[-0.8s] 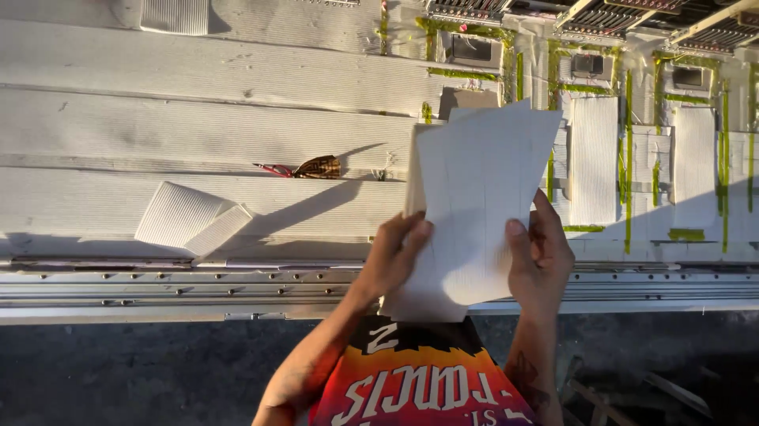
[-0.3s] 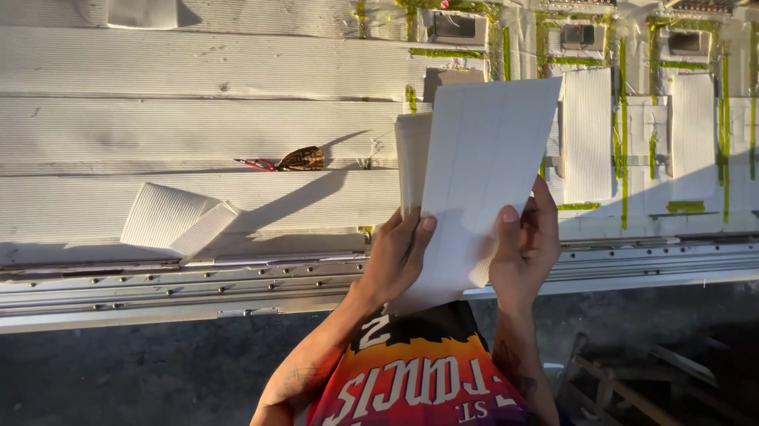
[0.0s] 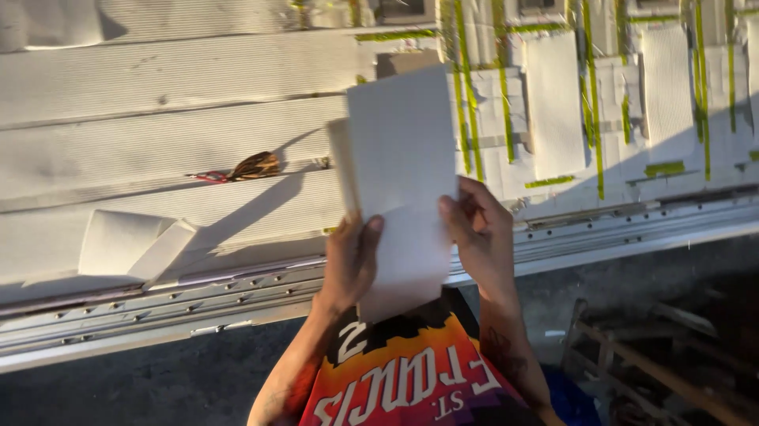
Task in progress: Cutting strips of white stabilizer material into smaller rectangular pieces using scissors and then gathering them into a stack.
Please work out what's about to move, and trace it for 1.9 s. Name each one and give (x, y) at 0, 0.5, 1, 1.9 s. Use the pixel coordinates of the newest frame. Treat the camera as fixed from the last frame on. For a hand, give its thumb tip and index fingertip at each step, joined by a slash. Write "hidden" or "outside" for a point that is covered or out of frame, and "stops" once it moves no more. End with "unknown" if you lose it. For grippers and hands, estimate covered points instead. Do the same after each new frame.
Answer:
white rectangular stabilizer sheet: (403, 187) (425, 115) (426, 115) (431, 109)
left hand: (379, 225)/(379, 236) (350, 215)/(361, 220) (362, 204)/(367, 210) (367, 213)/(367, 213)
right hand: (448, 204)/(456, 182) (445, 117)/(449, 112) (449, 118)/(456, 111) (450, 113)/(458, 111)

